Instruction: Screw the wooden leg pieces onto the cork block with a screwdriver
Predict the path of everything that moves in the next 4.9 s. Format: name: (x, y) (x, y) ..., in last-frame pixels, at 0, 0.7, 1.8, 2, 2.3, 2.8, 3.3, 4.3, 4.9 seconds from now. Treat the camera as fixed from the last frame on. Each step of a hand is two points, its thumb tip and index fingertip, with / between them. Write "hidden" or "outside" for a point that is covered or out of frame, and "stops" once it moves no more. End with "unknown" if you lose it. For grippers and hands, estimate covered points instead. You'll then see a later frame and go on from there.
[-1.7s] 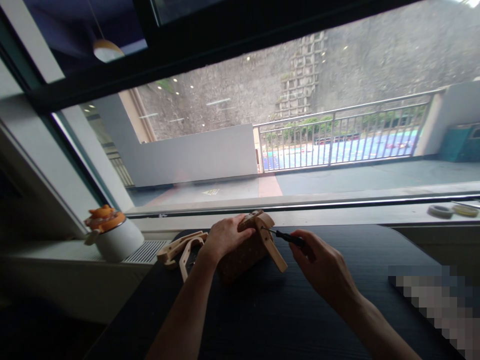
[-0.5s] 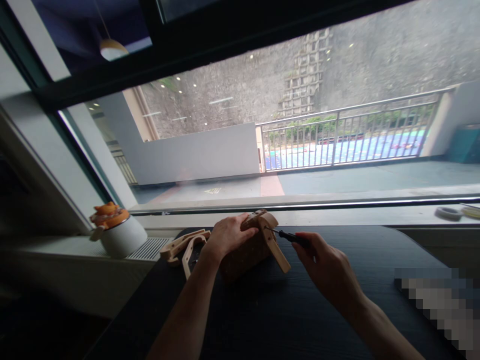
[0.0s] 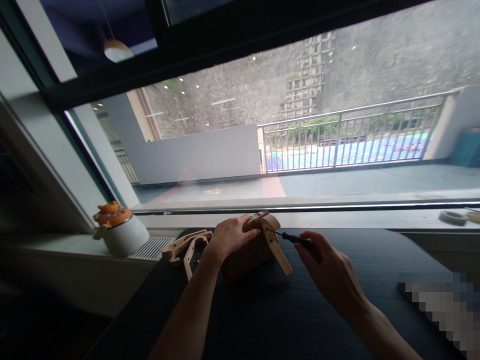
left hand: (258, 230)/(253, 218) (259, 230)/(254, 218) (258, 230)/(253, 218) (258, 230)/(253, 218) (259, 231)/(254, 222) (261, 232)/(255, 222) (253, 230)/(253, 220) (255, 236)/(257, 226) (260, 238)/(260, 231)
right hand: (299, 247)/(299, 238) (300, 245)/(299, 240) (300, 249)/(297, 238) (300, 246)/(300, 241) (300, 244)/(299, 242) (300, 247)/(300, 240) (304, 241)/(305, 241) (298, 255)/(295, 244) (310, 256)/(292, 252)

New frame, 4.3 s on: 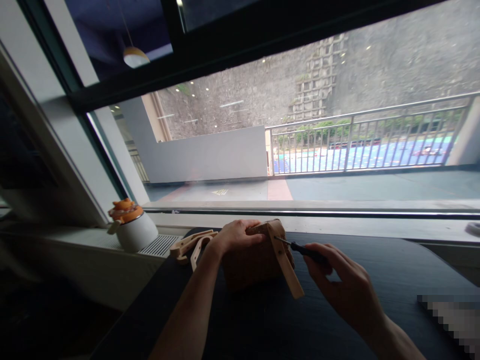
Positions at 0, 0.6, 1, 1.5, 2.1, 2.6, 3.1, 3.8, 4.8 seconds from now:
black-handled screwdriver: (302, 250) (301, 252) (300, 261) (305, 265) (305, 264) (305, 262) (309, 260) (308, 264) (306, 267)
cork block with wooden leg: (253, 262) (257, 263) (258, 267) (257, 269) (257, 270) (257, 269) (257, 270) (260, 274) (260, 274)
left hand: (263, 238)/(265, 229) (268, 241)/(268, 234) (269, 244)/(267, 235) (271, 246)/(268, 238) (269, 246)/(267, 237) (268, 245)/(265, 237) (268, 246)/(266, 237) (276, 255)/(269, 241) (273, 253)/(269, 240)
right hand: (308, 261)/(305, 250) (321, 263)/(302, 258) (311, 274)/(302, 269) (311, 272)/(310, 275) (318, 273)/(312, 275) (319, 274)/(309, 266) (313, 264)/(318, 271) (309, 261)/(315, 281) (318, 276)/(308, 274)

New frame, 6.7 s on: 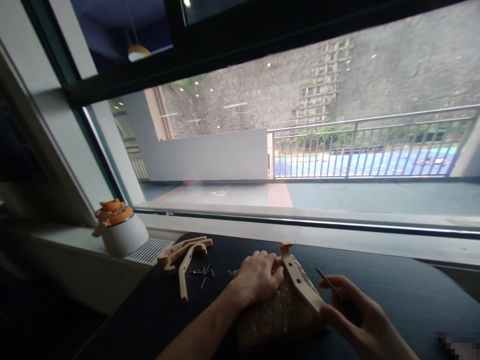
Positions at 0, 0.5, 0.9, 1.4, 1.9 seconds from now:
black-handled screwdriver: (335, 290) (335, 311) (349, 301) (343, 279) (320, 301)
cork block with wooden leg: (277, 305) (278, 309) (280, 306) (275, 297) (269, 289)
left hand: (283, 268)/(278, 267) (283, 267)/(277, 268) (289, 276)/(280, 260) (279, 358)/(291, 300) (242, 277)/(251, 271)
right hand: (319, 300)/(319, 289) (323, 308)/(319, 301) (327, 299)/(326, 295) (328, 276)/(321, 261) (311, 310)/(302, 305)

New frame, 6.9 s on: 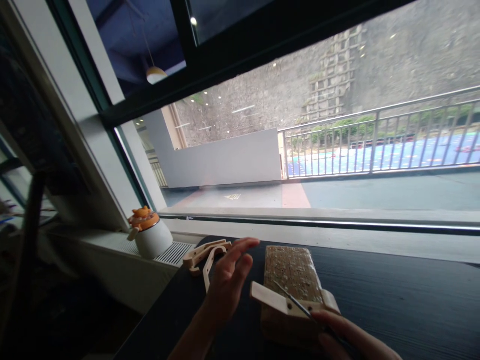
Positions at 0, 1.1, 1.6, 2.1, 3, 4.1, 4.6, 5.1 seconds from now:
black-handled screwdriver: hidden hidden hidden (332, 303) (336, 311) (339, 305) (340, 303) (343, 298)
cork block with wooden leg: (293, 289) (277, 263) (261, 244) (267, 245) (280, 249) (269, 252) (267, 253) (280, 256)
left hand: (253, 256)/(259, 243) (268, 259)/(269, 252) (256, 255)/(257, 245) (264, 261)/(261, 246) (282, 274)/(277, 255) (286, 285)/(288, 272) (291, 286)/(291, 268) (295, 283)/(306, 277)

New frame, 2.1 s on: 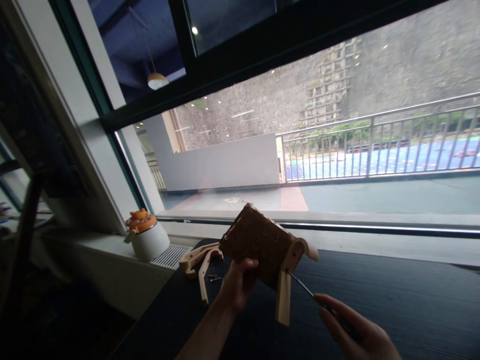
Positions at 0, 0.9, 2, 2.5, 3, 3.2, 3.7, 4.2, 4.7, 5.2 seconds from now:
black-handled screwdriver: (320, 302) (324, 309) (327, 304) (327, 301) (331, 297) (352, 296) (363, 343) (359, 338) (362, 327) (359, 297)
cork block with wooden leg: (260, 246) (272, 250) (262, 253) (259, 254) (273, 257) (277, 264) (277, 278) (278, 274) (281, 290) (291, 308)
left hand: (256, 261)/(255, 248) (273, 274)/(270, 256) (278, 285)/(280, 272) (282, 286)/(282, 269) (286, 283)/(297, 278) (278, 271)/(290, 276) (257, 290)/(255, 288) (295, 296)/(291, 277) (306, 315)/(302, 296) (301, 359)/(297, 288)
right hand: (321, 313)/(312, 297) (324, 317)/(314, 300) (328, 312)/(316, 294) (325, 309)/(317, 294) (330, 303)/(323, 290) (346, 304)/(342, 301) outside/(363, 355) (359, 348)/(356, 352) (357, 337)/(353, 337) (350, 302)/(353, 310)

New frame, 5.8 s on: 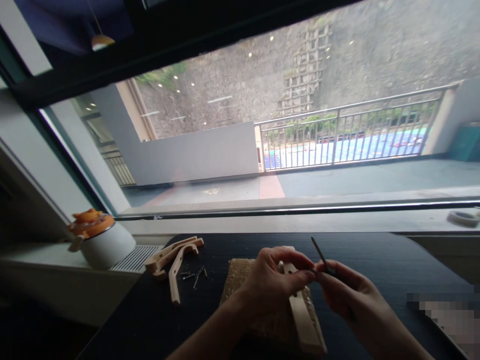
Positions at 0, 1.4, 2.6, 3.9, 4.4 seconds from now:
black-handled screwdriver: (329, 270) (325, 233) (298, 259) (292, 263) (293, 262)
left hand: (317, 275)/(319, 272) (296, 296)/(303, 297) (295, 299)/(301, 300) stops
right hand: (316, 272)/(311, 274) (328, 227)/(328, 209) (294, 248)/(281, 233) (290, 250)/(277, 236) (292, 249)/(276, 235)

